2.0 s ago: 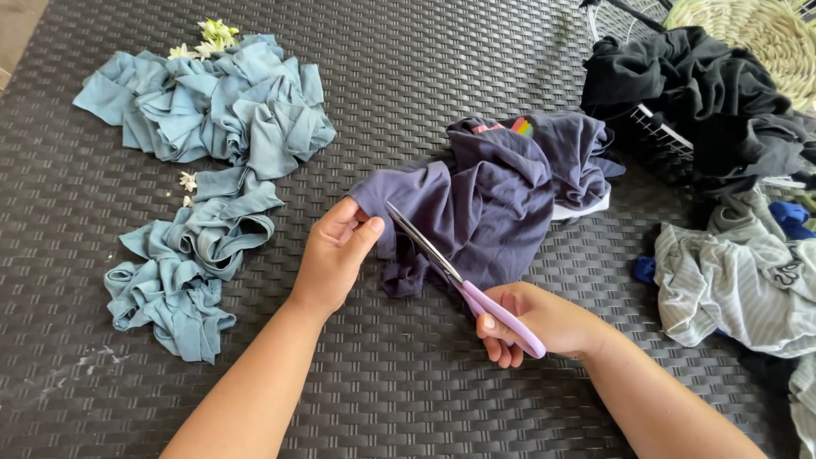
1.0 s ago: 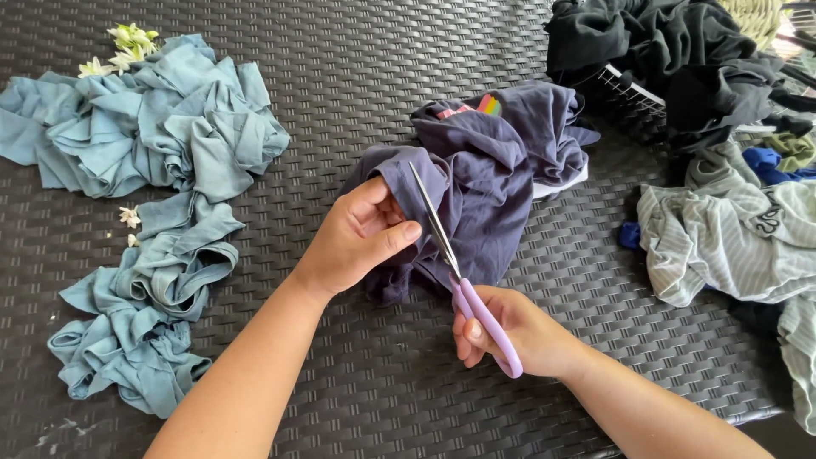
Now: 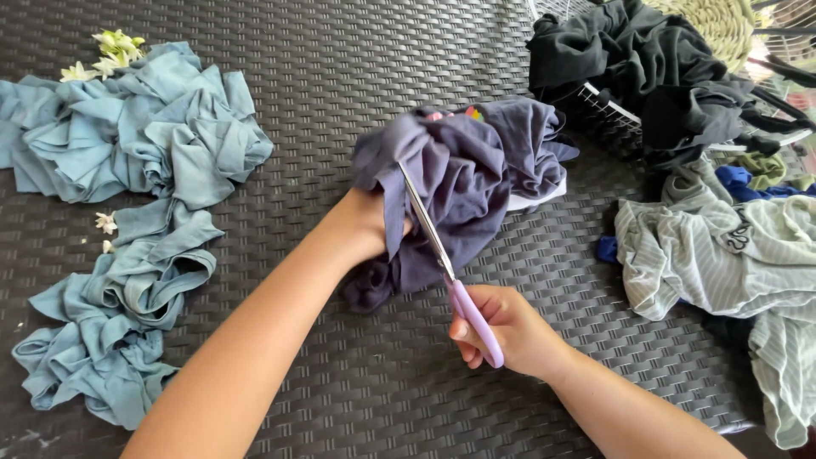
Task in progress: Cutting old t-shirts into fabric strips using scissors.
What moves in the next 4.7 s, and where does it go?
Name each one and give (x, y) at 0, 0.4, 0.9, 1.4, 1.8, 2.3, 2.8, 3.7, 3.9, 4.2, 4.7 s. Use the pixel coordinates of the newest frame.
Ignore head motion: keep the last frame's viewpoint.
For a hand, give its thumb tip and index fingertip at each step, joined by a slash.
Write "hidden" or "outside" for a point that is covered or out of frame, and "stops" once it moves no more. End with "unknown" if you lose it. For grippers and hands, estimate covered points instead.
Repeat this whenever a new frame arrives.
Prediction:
scissors with lilac handles: (451, 278) (470, 243) (441, 283) (447, 282) (470, 284) (460, 202) (408, 115) (566, 177) (507, 193) (474, 250) (467, 277)
dark purple t-shirt: (459, 191) (499, 93) (468, 126) (458, 110) (447, 124) (443, 129) (420, 149) (494, 187) (512, 181) (506, 181) (517, 188)
left hand: (418, 174)/(412, 167) (408, 97)/(410, 27) (369, 118)/(364, 141) (414, 173)/(404, 183) (348, 166)/(384, 160) (280, 174)/(302, 169) (324, 181)/(356, 174) (367, 180)/(379, 186) (402, 209)/(381, 158) (379, 213)/(355, 146) (384, 223)/(345, 140)
right hand: (446, 327)/(460, 333) (465, 285)/(475, 300) (447, 325)/(476, 329) (451, 315)/(492, 320) (485, 326)/(521, 317) (503, 218)/(508, 223) (416, 156)/(435, 131) (531, 210)/(581, 193) (494, 235)/(517, 231) (486, 310)/(480, 305) (493, 307)/(495, 332)

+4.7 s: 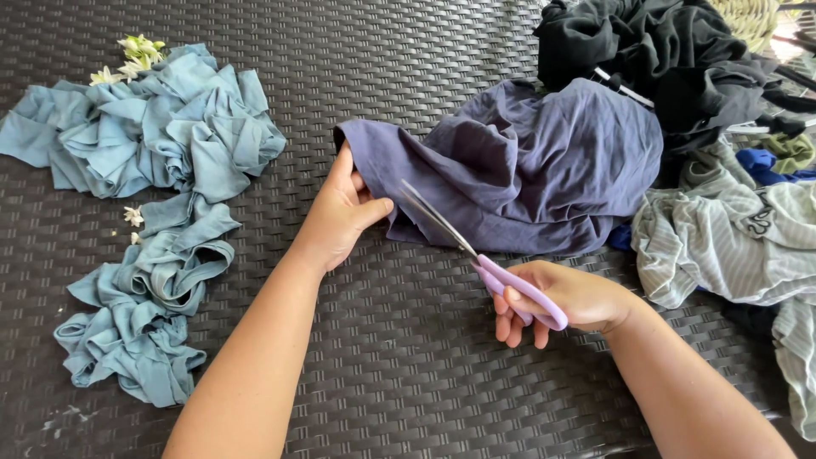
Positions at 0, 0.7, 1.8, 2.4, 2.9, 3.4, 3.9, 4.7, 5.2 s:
scissors with lilac handles: (477, 258) (466, 260) (460, 255) (462, 253) (462, 252) (457, 261) (465, 257) (465, 252) (465, 250)
left hand: (395, 207)/(356, 129) (400, 202)/(350, 123) (420, 209)/(357, 128) (425, 218)/(367, 131) (431, 228)/(371, 133) (400, 189)/(372, 122) (414, 209)/(379, 123) (423, 220)/(375, 118) (402, 185)/(365, 119)
right hand: (502, 286)/(506, 312) (489, 287)/(489, 315) (470, 295)/(476, 318) (474, 290)/(480, 317) (473, 291)/(480, 314) (468, 302)/(477, 319) (476, 300)/(484, 312) (479, 291)/(488, 309) (478, 288)/(487, 307)

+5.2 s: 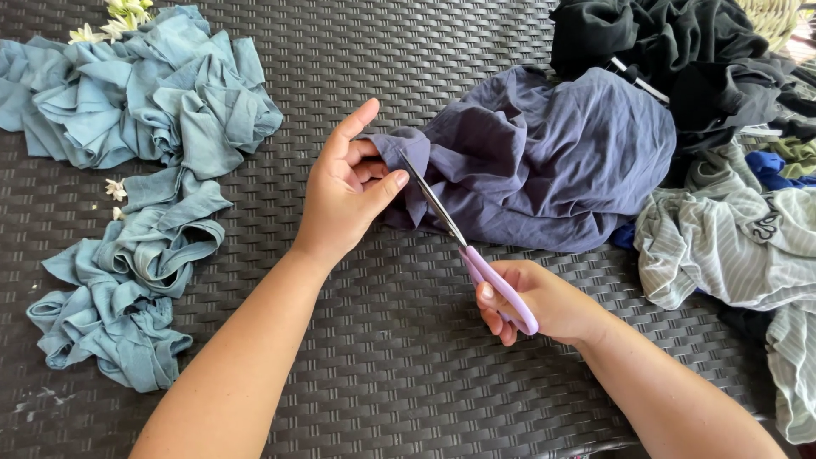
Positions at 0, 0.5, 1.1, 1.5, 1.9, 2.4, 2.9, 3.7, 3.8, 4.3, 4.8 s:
left hand: (406, 176)/(372, 103) (418, 195)/(352, 100) (411, 180)/(380, 109) (406, 182)/(368, 98) (410, 190)/(361, 96) (412, 197)/(371, 99) (413, 191)/(356, 94) (400, 173)/(357, 101) (382, 159)/(348, 96) (422, 196)/(369, 100) (427, 204)/(370, 104)

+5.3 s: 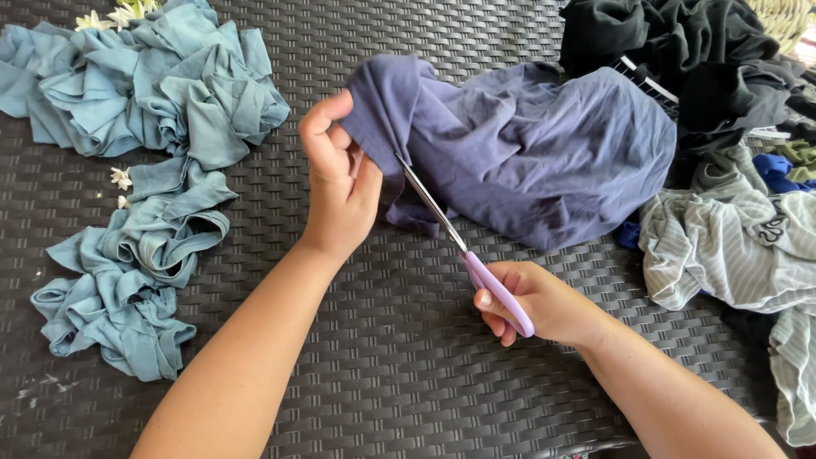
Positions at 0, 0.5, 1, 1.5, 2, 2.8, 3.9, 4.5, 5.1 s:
left hand: (379, 154)/(348, 102) (383, 150)/(381, 134) (353, 129)/(393, 143) (398, 157)/(391, 130) (412, 170)/(400, 136) (433, 201)/(418, 158) (422, 208)/(423, 174) (429, 217)/(428, 178) (357, 137)/(380, 110)

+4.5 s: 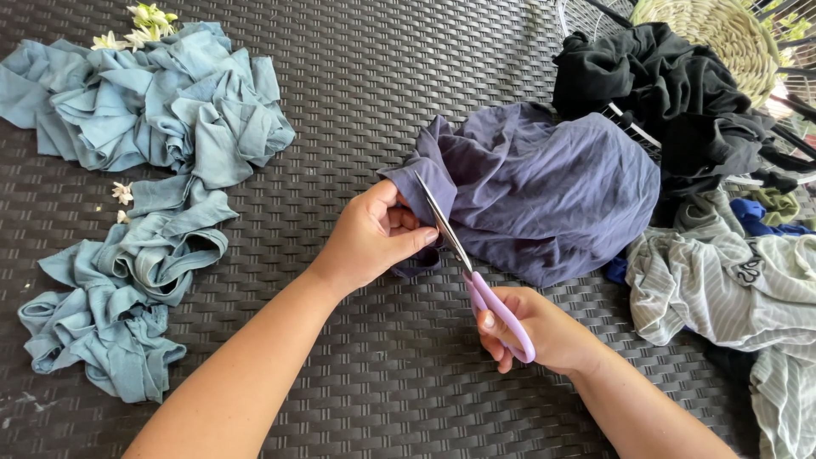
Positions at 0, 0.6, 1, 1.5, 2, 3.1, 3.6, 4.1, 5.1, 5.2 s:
scissors with lilac handles: (471, 273) (460, 283) (463, 277) (469, 275) (468, 272) (416, 71) (563, 98) (617, 134) (525, 149) (487, 152)
dark purple t-shirt: (529, 191) (517, 189) (520, 190) (526, 190) (526, 190) (507, 185) (450, 150) (482, 145) (486, 180) (485, 181)
left hand: (431, 242)/(432, 204) (366, 164)/(390, 139) (401, 193)/(403, 148) (417, 221)/(420, 160) (421, 230)/(425, 168) (397, 198)/(406, 202) (386, 208)/(400, 213) (437, 230)/(458, 222) (396, 163)/(409, 169) (398, 169)/(411, 176)
right hand: (477, 313)/(488, 331) (470, 329)/(477, 337) (471, 320)/(476, 332) (476, 315)/(486, 333) (475, 314)/(484, 331) (411, 131)/(423, 129) (520, 165)/(530, 143) (540, 164)/(562, 164) (501, 200)/(528, 180) (491, 203)/(513, 180)

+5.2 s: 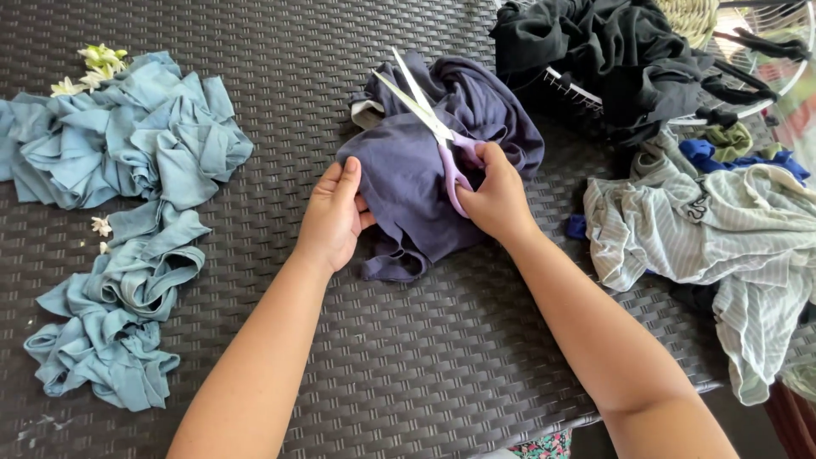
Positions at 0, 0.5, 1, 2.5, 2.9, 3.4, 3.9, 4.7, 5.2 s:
scissors with lilac handles: (441, 131) (462, 195) (433, 260) (424, 272) (430, 271) (431, 275) (431, 273) stops
left hand: (355, 162)/(368, 166) (379, 184)/(386, 178) (348, 195)/(366, 143) (371, 209)/(366, 139) (393, 224)/(385, 155) (393, 223)/(383, 151) (399, 229)/(394, 154) (389, 207)/(398, 160) (395, 219)/(399, 190)
right hand: (453, 180)/(471, 155) (468, 248)/(469, 236) (456, 298)/(441, 319) (439, 315)/(435, 329) (439, 319)/(431, 326) (437, 318)/(436, 328) (431, 319)/(438, 329) (435, 313)/(440, 324) (437, 308)/(441, 323)

